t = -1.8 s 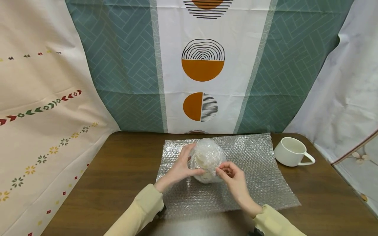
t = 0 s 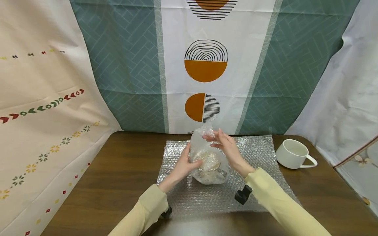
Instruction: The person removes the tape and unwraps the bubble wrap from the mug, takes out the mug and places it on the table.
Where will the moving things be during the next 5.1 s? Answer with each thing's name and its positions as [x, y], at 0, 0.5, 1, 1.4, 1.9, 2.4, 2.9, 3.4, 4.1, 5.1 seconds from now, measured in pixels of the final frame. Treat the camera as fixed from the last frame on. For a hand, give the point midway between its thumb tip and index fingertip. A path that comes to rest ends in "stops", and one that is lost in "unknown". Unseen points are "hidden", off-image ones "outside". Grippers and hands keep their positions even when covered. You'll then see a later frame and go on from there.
left hand: [193, 151] [195, 151] [192, 143] [188, 141] [186, 144] [188, 148] [196, 152] [196, 155] stops
right hand: [211, 133] [213, 148] [213, 153] [213, 153] [213, 153] [213, 153] [213, 153] [213, 152] [215, 157] [222, 146]

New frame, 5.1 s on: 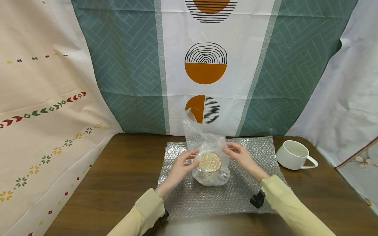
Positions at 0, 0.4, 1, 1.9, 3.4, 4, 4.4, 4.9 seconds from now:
left hand: [197, 157] [197, 157] [197, 157] [197, 157] [199, 155] [197, 153] [189, 153] [176, 158]
right hand: [222, 147] [229, 141] [235, 148] [235, 147] [216, 164] stops

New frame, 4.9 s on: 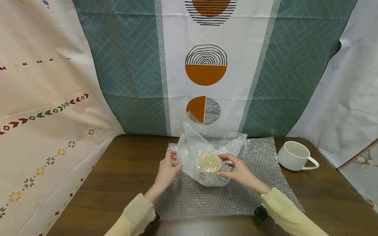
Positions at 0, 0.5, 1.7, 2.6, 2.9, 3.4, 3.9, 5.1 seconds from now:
clear bubble wrap sheet: [208, 157] [205, 159] [204, 159] [201, 161] stops
left hand: [176, 159] [171, 168] [158, 154] [153, 182] [153, 172] [185, 155] [196, 156] [199, 152]

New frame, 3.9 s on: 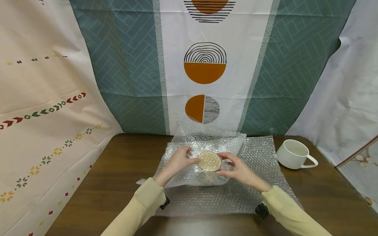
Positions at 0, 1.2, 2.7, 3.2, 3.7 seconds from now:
left hand: [195, 155] [198, 151] [202, 152] [199, 148] [190, 145]
right hand: [216, 164] [224, 168] [225, 168] [226, 167] [228, 158]

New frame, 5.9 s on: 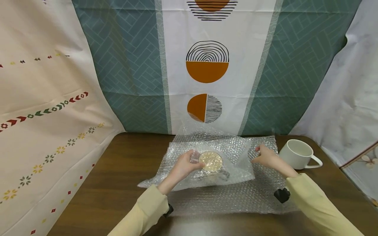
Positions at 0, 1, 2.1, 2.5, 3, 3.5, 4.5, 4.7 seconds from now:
clear bubble wrap sheet: [206, 162] [206, 162] [206, 163] [206, 163] [208, 164] [208, 169] [207, 182] [207, 182]
left hand: [201, 161] [200, 161] [201, 161] [201, 160] [200, 157] [195, 155] [195, 183] [195, 191]

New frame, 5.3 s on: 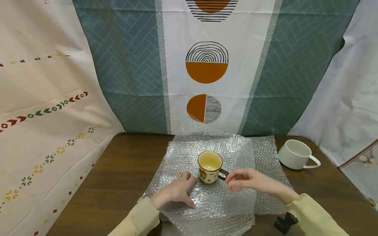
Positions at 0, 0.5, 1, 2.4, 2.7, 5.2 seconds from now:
yellow patterned mug with brown handle: [210, 167] [210, 167] [210, 167] [247, 153] [265, 155] hidden
right hand: [228, 184] [225, 170] [220, 175] [262, 164] [281, 166] unknown

